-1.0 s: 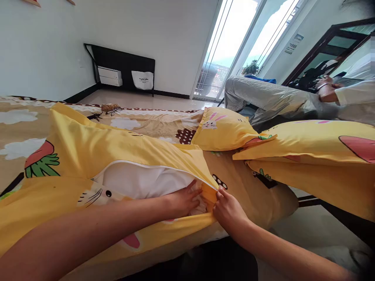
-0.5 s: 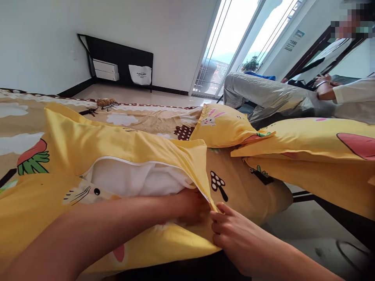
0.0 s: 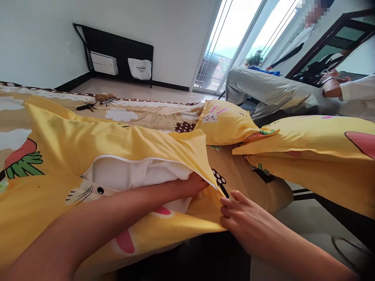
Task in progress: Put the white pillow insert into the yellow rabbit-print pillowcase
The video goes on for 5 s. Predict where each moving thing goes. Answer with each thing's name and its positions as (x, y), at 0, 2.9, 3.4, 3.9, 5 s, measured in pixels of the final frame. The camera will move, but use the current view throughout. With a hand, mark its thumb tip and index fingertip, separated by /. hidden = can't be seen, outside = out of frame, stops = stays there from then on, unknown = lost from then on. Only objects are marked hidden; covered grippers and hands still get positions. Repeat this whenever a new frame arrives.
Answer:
yellow rabbit-print pillowcase: (103, 186) (106, 195) (109, 196) (112, 196) (137, 178)
white pillow insert: (138, 176) hidden hidden (141, 166) (152, 137)
right hand: (226, 223)/(231, 231) (233, 236)/(240, 248) (227, 181)/(227, 173) (204, 203)/(211, 207) (242, 191)/(238, 186)

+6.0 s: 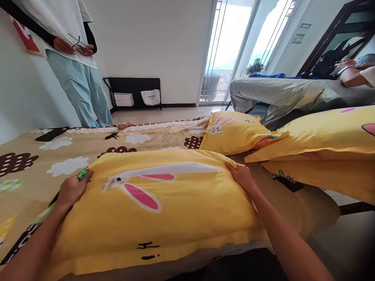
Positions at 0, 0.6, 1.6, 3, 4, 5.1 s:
yellow rabbit-print pillowcase: (161, 205) (166, 208) (172, 208) (174, 203) (175, 202) (171, 210)
white pillow insert: (170, 169) (166, 182) (184, 178) (183, 178) stops
right hand: (225, 164)/(232, 175) (189, 187)/(185, 188) (140, 191)/(149, 195) (122, 208)/(122, 211) (121, 189)/(119, 189) (105, 186)/(105, 184)

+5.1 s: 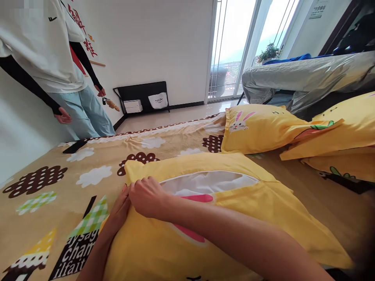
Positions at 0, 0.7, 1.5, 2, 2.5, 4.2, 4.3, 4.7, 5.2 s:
yellow rabbit-print pillowcase: (202, 219) (194, 216) (194, 212) (199, 210) (195, 209) (191, 200) (191, 199) (195, 205) (205, 215)
white pillow insert: (208, 183) (238, 179) hidden hidden hidden hidden hidden hidden hidden
left hand: (133, 193)/(138, 189) (133, 191)/(132, 195) (123, 197)/(128, 193) (126, 195)/(125, 202) (128, 202)/(127, 198) unknown
right hand: (137, 198)/(136, 196) (185, 184)/(186, 189) (257, 174)/(260, 176) (273, 171)/(276, 175) (257, 167)/(253, 168) (265, 185)/(264, 190) (265, 183)/(264, 188) (278, 181)/(279, 182) (208, 184)/(207, 170)

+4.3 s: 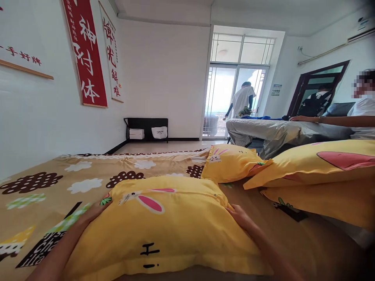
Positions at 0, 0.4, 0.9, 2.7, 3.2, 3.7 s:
yellow rabbit-print pillowcase: (167, 221) (168, 222) (175, 233) (163, 228) (168, 226) (176, 223)
right hand: (227, 206)/(228, 213) (238, 206)/(240, 208) (181, 200)/(183, 189) (258, 246)/(248, 236) unknown

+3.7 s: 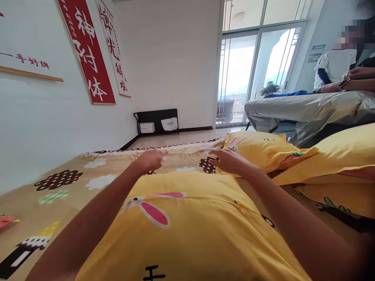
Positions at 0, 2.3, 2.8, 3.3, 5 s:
yellow rabbit-print pillowcase: (187, 226) hidden (185, 210) (184, 210) (184, 204)

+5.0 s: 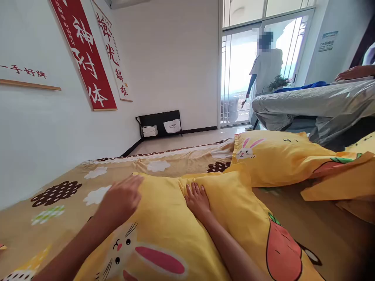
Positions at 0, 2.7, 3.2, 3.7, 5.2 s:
yellow rabbit-print pillowcase: (193, 230) (179, 205) (190, 216) (182, 196) (192, 219)
left hand: (152, 184)/(159, 173) (8, 121)/(13, 122) (35, 125)/(32, 119) (125, 154)/(123, 142) (140, 180)/(139, 180)
right hand: (185, 197)/(188, 186) (371, 84)/(374, 86) (344, 99)/(341, 94) (227, 153)/(228, 141) (187, 190)/(184, 180)

